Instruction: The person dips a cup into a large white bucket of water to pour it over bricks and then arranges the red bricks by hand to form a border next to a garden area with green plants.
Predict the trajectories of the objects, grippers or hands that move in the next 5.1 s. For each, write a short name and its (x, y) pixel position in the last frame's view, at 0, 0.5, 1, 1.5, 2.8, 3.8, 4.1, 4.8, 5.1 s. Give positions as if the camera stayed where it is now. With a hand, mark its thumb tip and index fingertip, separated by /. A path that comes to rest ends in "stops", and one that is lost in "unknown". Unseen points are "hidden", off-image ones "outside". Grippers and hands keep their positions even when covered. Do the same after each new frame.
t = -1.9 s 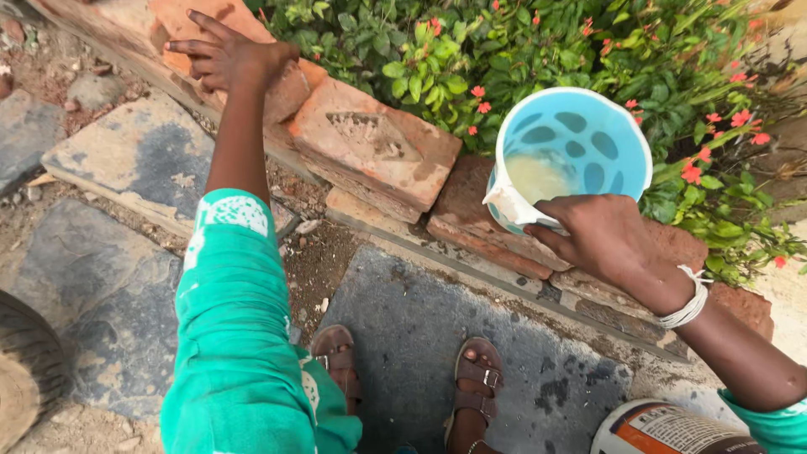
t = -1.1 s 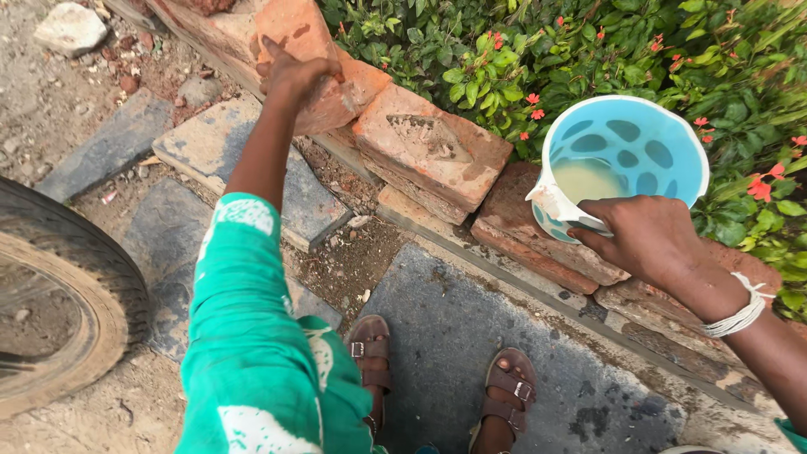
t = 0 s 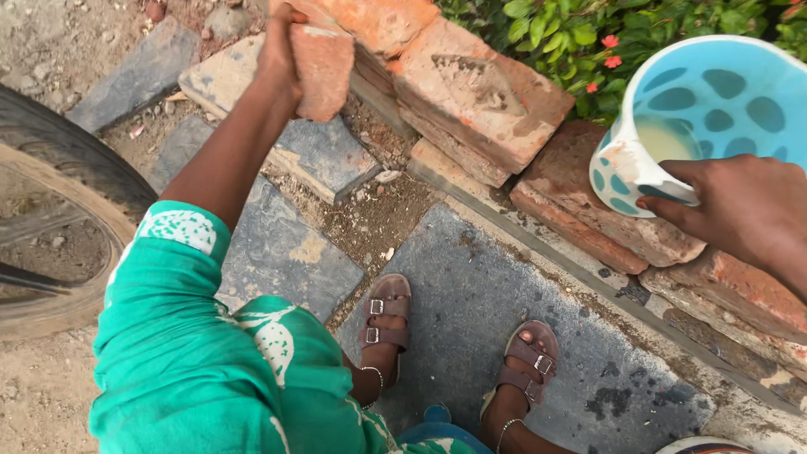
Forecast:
blue and white spotted plastic mug: (706, 129) (708, 123) (642, 115) (680, 136) stops
long orange-red brick: (318, 61) (395, 184) (461, 304) (517, 327) outside outside outside outside outside
left hand: (296, 7)/(307, 21) (396, 152)/(405, 164) (473, 283)/(471, 287) (488, 326)/(512, 298) (801, 409)/outside outside outside outside outside
right hand: (648, 206)/(665, 177) (638, 197)/(659, 172) (633, 195)/(652, 128) (546, 345)/(551, 271) outside outside outside outside outside

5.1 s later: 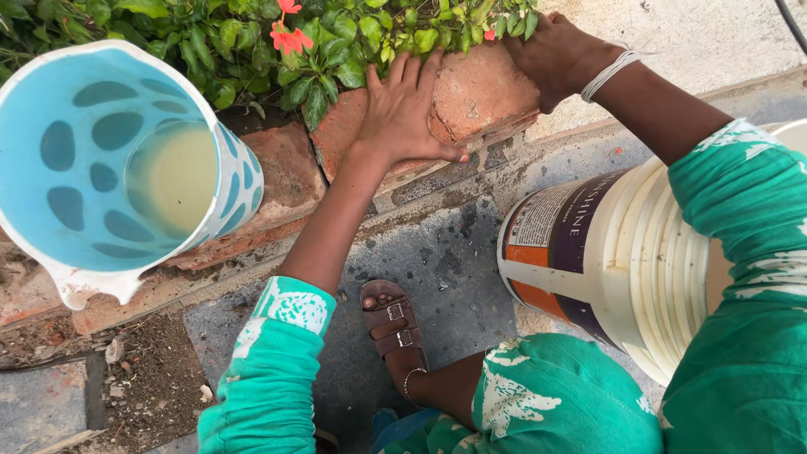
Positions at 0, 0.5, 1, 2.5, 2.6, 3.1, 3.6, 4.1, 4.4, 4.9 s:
left hand: (457, 159)/(433, 49) (450, 152)/(438, 51) (464, 151)/(438, 42) (84, 64)/(88, 70) (29, 73)/(42, 73) (98, 103)/(143, 128) (220, 180)/(215, 160) (228, 180)/(221, 162) (221, 172)/(212, 161) (208, 167)/(199, 141)
right hand: (549, 109)/(508, 30) (548, 104)/(501, 31) (554, 106)/(515, 19) outside outside (223, 173)/(185, 179) (258, 166)/(255, 156) (260, 180)/(252, 161) (256, 166)/(243, 155) (231, 171)/(245, 154)

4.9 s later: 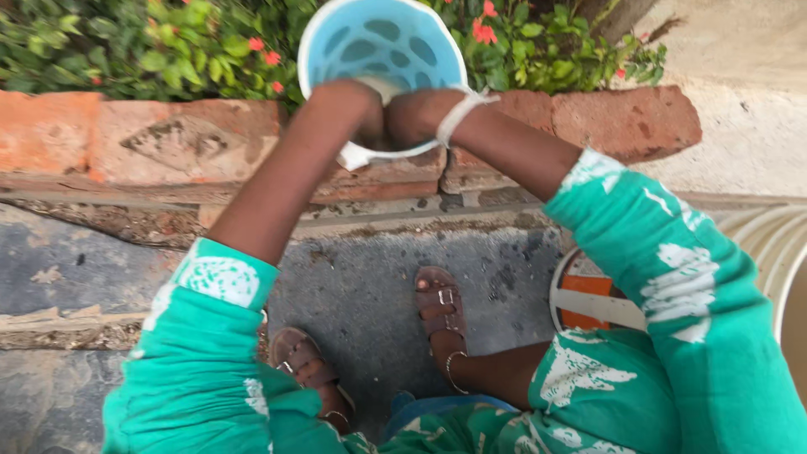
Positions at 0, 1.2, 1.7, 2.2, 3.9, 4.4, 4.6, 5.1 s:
long orange-red brick: (625, 124) (625, 124) (625, 134) (624, 142) (648, 143) (649, 153) (634, 153) (627, 162)
left hand: (369, 131)/(367, 110) (357, 99)/(364, 93) (409, 43)/(410, 27) (542, 168)/(570, 119) (459, 204)/(504, 162) (454, 206)/(499, 163) (450, 206)/(496, 163) (491, 193)/(492, 139)
right hand: (388, 140)/(399, 131) (368, 126)/(345, 80) unknown

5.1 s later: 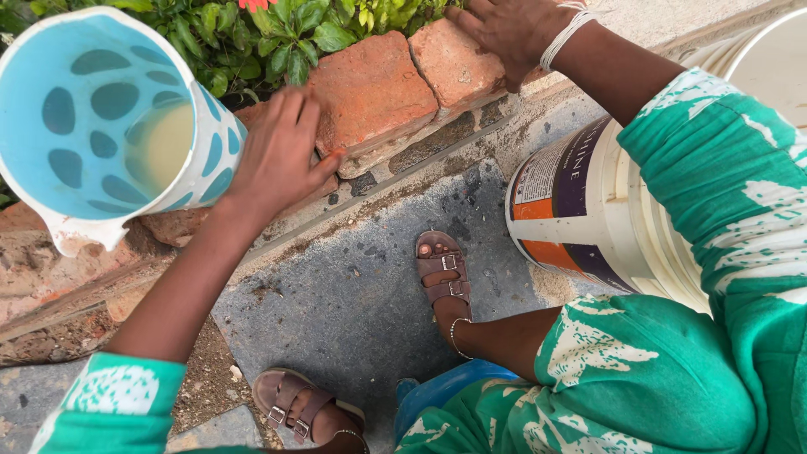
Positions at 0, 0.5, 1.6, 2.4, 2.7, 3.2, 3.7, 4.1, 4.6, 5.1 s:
long orange-red brick: (477, 61) (472, 52) (442, 68) (387, 239) (418, 198) (396, 210) stops
wide red broken brick: (371, 93) (359, 94) (316, 366) (316, 285) (300, 301) (291, 305) stops
whitish weathered brick: (397, 141) (397, 141) (397, 141) (397, 141) (397, 141) (397, 141) (360, 110) (378, 145) (388, 182) (413, 207)
left hand: (343, 158)/(316, 100) (362, 153)/(327, 27) (312, 389)/(320, 310) (319, 329)/(303, 262) (289, 335)/(298, 280) (268, 342)/(292, 287) (266, 341)/(293, 285) stops
right hand: (518, 86)/(450, 2) (511, 97)/(445, 7) (471, 119)/(406, 36) (449, 260)/(378, 209) (459, 226)/(405, 177) (387, 155)/(382, 124) (409, 144)/(355, 69) (426, 185)/(384, 103) (446, 203)/(393, 139) (466, 224)/(410, 174)

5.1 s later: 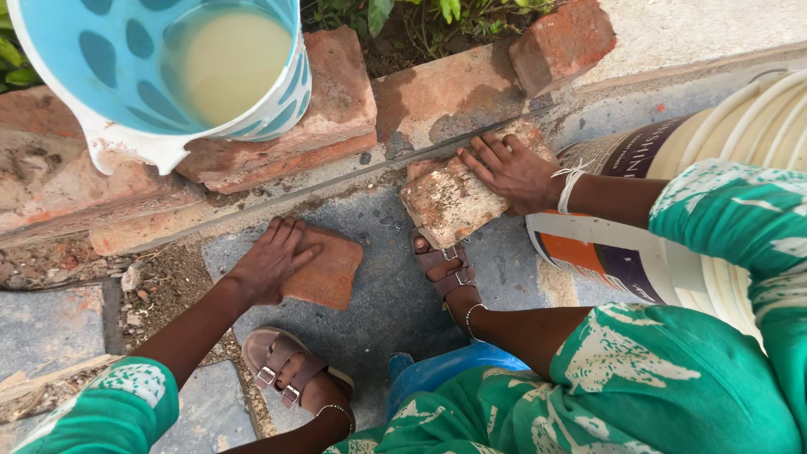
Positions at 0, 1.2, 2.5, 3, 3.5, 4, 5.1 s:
wide red broken brick: (317, 266) (344, 263) (285, 279) (277, 278) (268, 281) stops
whitish weathered brick: (474, 189) (463, 195) (456, 199) (449, 197) (458, 105) (471, 84) (450, 94)
small red brick piece: (562, 47) (562, 47) (562, 47) (562, 47) (562, 47) hidden (582, 53)
left hand: (277, 300)/(320, 243) (313, 317)/(320, 234) (254, 312)/(290, 255) (250, 315)/(285, 255) (415, 239)/(428, 184) (399, 138)/(404, 68) (417, 160)/(415, 67)
right hand: (508, 215)/(463, 153) (496, 196)/(445, 146) (486, 244)/(404, 184) (482, 245)/(395, 180) (474, 151)/(403, 89) unknown

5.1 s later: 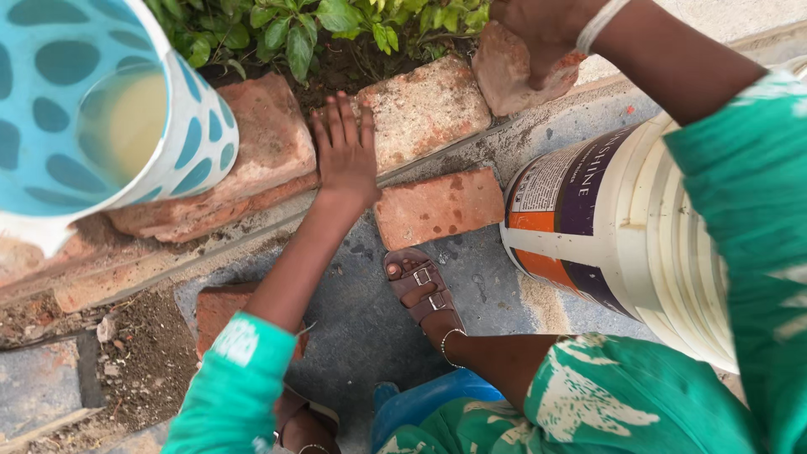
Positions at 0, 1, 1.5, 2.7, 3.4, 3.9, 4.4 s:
long orange-red brick: (439, 208) (439, 208) (424, 209) (424, 212) (426, 207) (428, 210) (516, 142)
small red brick piece: (520, 69) (339, 263) (363, 280) (327, 273) (321, 267) stops
left hand: (379, 187)/(363, 97) (310, 258)/(297, 231) (358, 269)/(341, 266) (288, 275)/(320, 262) (307, 293)/(345, 288) (421, 282)/(373, 243) (481, 217)/(456, 133)
right hand: (548, 86)/(515, 31) (452, 206)/(458, 176) (456, 250)/(403, 195) (443, 244)/(407, 176) (444, 240)/(404, 177) (452, 253)/(393, 190) (556, 200)/(461, 117)

